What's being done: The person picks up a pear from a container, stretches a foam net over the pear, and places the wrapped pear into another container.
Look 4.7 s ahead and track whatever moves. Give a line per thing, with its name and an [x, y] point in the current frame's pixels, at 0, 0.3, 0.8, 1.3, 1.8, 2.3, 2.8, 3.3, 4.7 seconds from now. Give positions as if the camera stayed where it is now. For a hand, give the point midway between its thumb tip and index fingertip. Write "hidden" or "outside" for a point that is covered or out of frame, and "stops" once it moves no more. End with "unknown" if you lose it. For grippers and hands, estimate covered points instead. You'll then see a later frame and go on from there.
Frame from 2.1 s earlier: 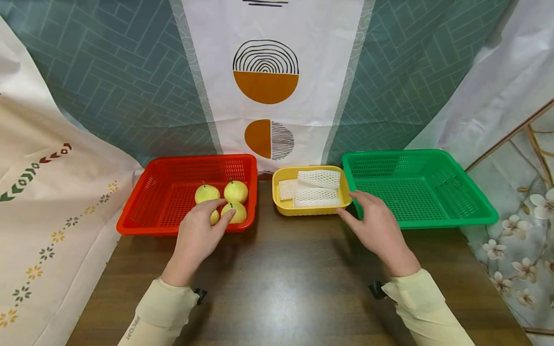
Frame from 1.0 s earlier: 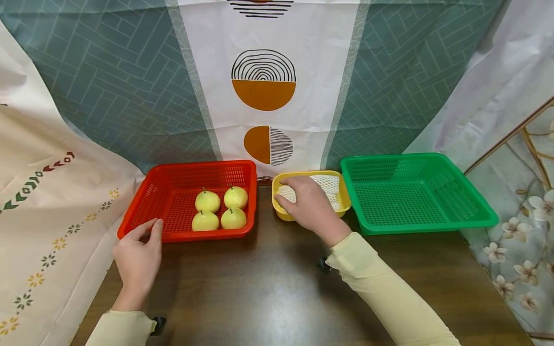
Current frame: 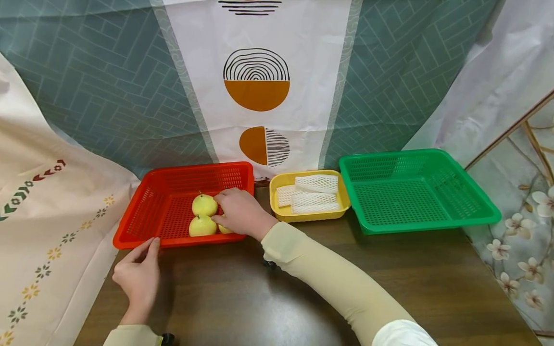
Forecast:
yellow-green pear: [226, 228] [226, 227] [225, 225] [225, 223] [225, 223] [225, 223] [225, 221] [223, 216] [302, 208]
right hand: [211, 212] [206, 219] [214, 226] [220, 227] [224, 227] [223, 227] [217, 221] [217, 218] [292, 209]

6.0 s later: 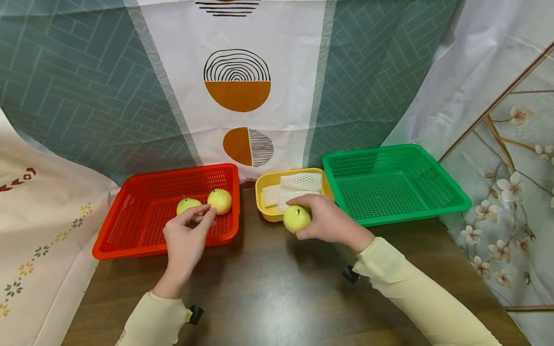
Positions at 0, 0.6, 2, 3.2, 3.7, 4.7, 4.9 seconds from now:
yellow-green pear: [297, 219] [292, 228] [291, 245] [295, 249] stops
left hand: [210, 209] [266, 226] [286, 247] [291, 251] [292, 251] [273, 216] [271, 215]
right hand: [288, 220] [285, 232] [284, 247] [289, 249] [291, 249] [294, 207] [296, 206]

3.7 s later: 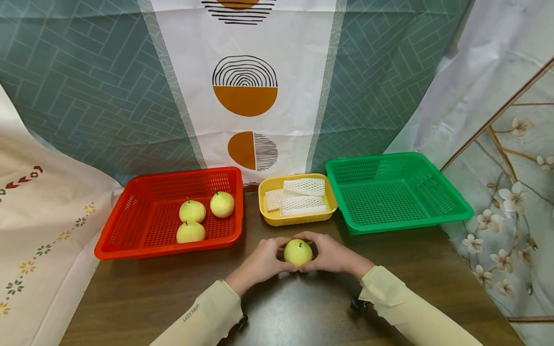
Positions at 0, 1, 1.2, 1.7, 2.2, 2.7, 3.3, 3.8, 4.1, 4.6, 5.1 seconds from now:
white foam net sleeve: [304, 205] [304, 205] [296, 206] [297, 205] [296, 206] [296, 204] [295, 201] [293, 197] [289, 193] [283, 183] [278, 194]
left hand: [295, 255] [276, 219] [274, 218] [274, 216] [273, 215] [274, 215] [275, 215] [276, 215] [276, 211] [283, 205] [278, 198]
right hand: [293, 253] [297, 211] [299, 210] [301, 208] [304, 208] [303, 206] [302, 201] [300, 194] [297, 191] [292, 191] [283, 209]

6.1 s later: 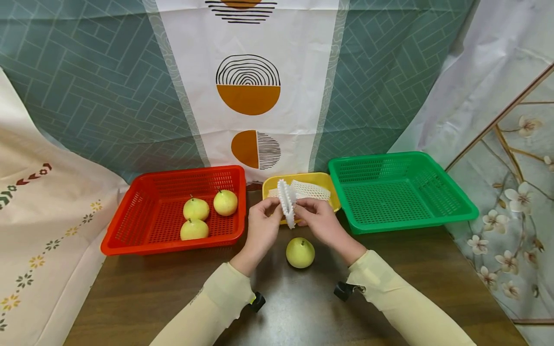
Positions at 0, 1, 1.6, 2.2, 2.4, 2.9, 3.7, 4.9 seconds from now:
white foam net sleeve: [287, 202] [286, 225] [298, 222] [304, 235] [305, 240] [297, 243] stops
left hand: [284, 202] [287, 211] [285, 211] [291, 226] [292, 232] [284, 235] stops
right hand: [289, 204] [294, 213] [303, 214] [309, 233] [309, 239] [305, 240] [309, 237] [307, 235]

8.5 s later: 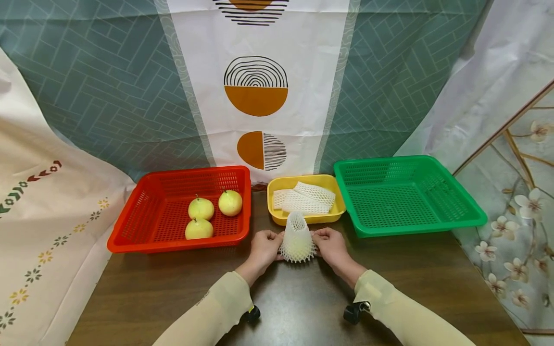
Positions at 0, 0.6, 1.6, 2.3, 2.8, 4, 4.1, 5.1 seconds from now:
yellow-green pear: [298, 247] [296, 250] [299, 248] [298, 242] [298, 245] [297, 245] [296, 244] [299, 219]
white foam net sleeve: [298, 238] [296, 245] [299, 241] [298, 241] [300, 239] [297, 238] [297, 238] [298, 211]
left hand: [281, 238] [281, 239] [281, 243] [282, 233] [282, 233] [294, 241] [294, 243] [287, 219]
right hand: [310, 236] [308, 244] [313, 241] [311, 231] [313, 237] [297, 242] [296, 244] [300, 214]

